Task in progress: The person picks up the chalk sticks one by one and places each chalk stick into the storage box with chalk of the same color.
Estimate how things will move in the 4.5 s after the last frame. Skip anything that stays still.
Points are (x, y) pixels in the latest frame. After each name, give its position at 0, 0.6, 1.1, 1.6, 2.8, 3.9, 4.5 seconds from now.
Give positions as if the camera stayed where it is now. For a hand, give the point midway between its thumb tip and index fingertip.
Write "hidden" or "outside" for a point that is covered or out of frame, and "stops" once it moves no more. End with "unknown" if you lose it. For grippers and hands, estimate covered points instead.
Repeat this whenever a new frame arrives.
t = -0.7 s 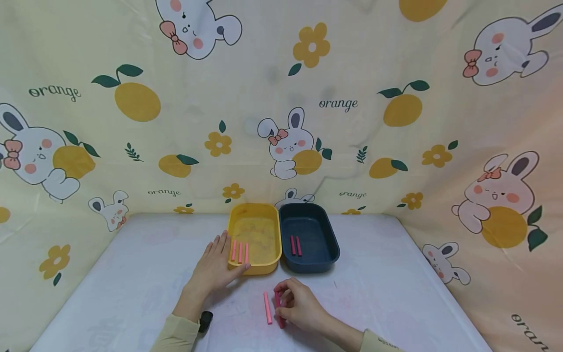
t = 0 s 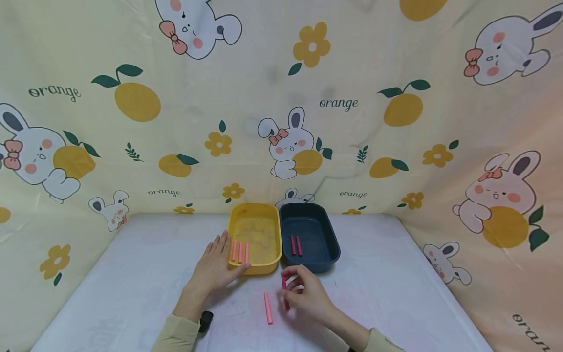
dark red chalk stick: (285, 292) (299, 264) (308, 247) (310, 240) (305, 244) stops
right hand: (287, 283) (302, 256) (313, 237) (315, 233) (309, 237) (309, 239) (307, 233)

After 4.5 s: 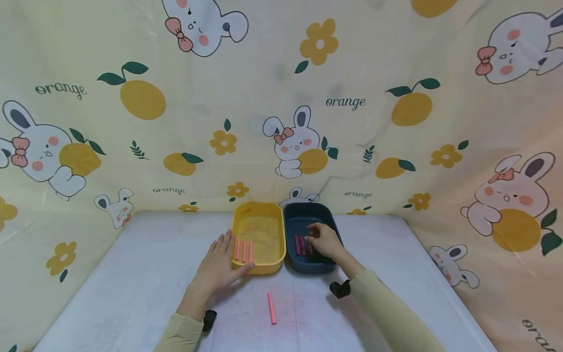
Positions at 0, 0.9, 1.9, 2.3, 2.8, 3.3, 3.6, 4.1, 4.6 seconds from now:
right hand: (311, 233) (299, 249) (279, 293) (274, 301) (271, 304) (270, 304) (269, 303) (270, 300) (271, 293)

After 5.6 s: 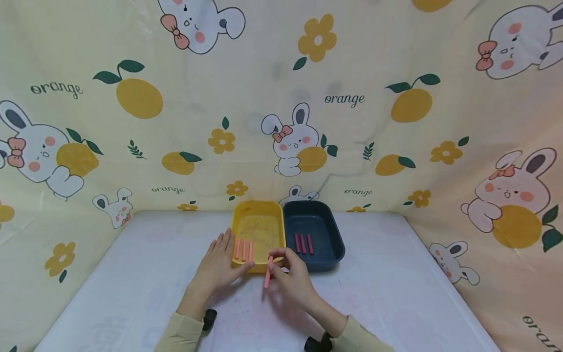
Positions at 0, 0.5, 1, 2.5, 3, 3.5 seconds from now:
light pink chalk stick: (268, 272) (267, 257) (263, 247) (259, 249) (259, 250) hidden
right hand: (274, 260) (274, 245) (270, 235) (263, 239) (263, 241) unknown

